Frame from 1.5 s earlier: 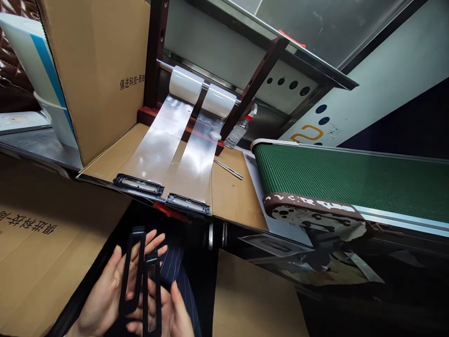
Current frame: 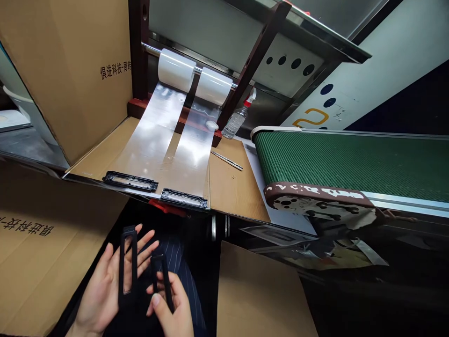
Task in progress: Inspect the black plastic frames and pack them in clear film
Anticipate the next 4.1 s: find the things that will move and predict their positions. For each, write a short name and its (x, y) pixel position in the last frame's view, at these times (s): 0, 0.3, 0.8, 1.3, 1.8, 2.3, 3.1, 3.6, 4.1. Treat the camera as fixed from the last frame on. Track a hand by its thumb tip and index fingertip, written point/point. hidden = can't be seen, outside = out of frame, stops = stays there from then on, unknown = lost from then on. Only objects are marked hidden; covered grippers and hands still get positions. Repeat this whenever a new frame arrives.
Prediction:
long black plastic frame: (128, 267) (128, 267) (128, 271) (130, 275) (133, 279) (133, 281) (123, 299) (116, 310) (115, 314)
short black plastic frame: (164, 286) (169, 283) (168, 285) (169, 285) (168, 285) (167, 285) (173, 287) (175, 299) (167, 300)
left hand: (113, 238)/(135, 227) (114, 239)/(136, 228) (113, 242)/(135, 232) (120, 246)/(138, 235) (127, 249)/(146, 236) (126, 250)/(145, 237) (114, 263)/(149, 252) (99, 278)/(147, 266) (98, 285)/(146, 271)

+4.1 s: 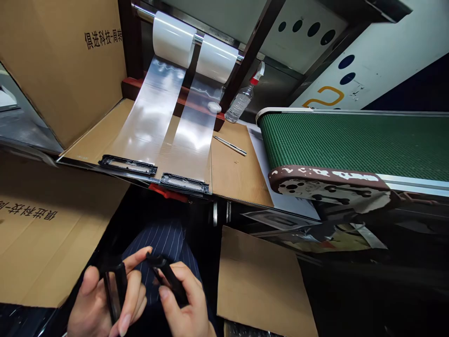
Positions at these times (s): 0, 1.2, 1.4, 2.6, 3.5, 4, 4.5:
long black plastic frame: (116, 292) (115, 265) (116, 265) (148, 274) stops
short black plastic frame: (168, 279) (160, 277) (160, 282) (190, 273) (192, 270) (192, 270) (189, 271)
left hand: (97, 265)/(146, 253) (108, 236)/(116, 265) (110, 233)/(115, 262) (107, 243)/(99, 265) (99, 243)/(93, 266) (100, 245)/(94, 263) (100, 246)/(92, 259)
right hand: (163, 289)/(157, 276) (155, 283)/(153, 268) (141, 298)/(148, 282) (184, 263)/(178, 270) (189, 257)/(182, 266) (188, 258)/(182, 265) (185, 256)/(179, 265)

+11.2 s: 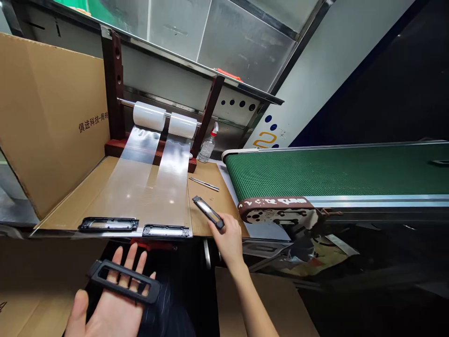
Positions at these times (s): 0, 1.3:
long black plastic frame: (123, 282) (138, 302)
left hand: (90, 285)/(119, 251) (101, 298)/(129, 272)
right hand: (210, 223)/(212, 217) (173, 309)/(172, 279)

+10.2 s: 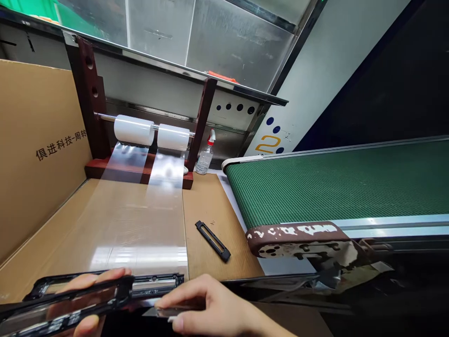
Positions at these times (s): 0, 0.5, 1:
silver utility knife: (168, 312) (196, 250) (178, 234)
right hand: outside/(156, 305) (200, 249)/(197, 226) (126, 298)/(120, 276)

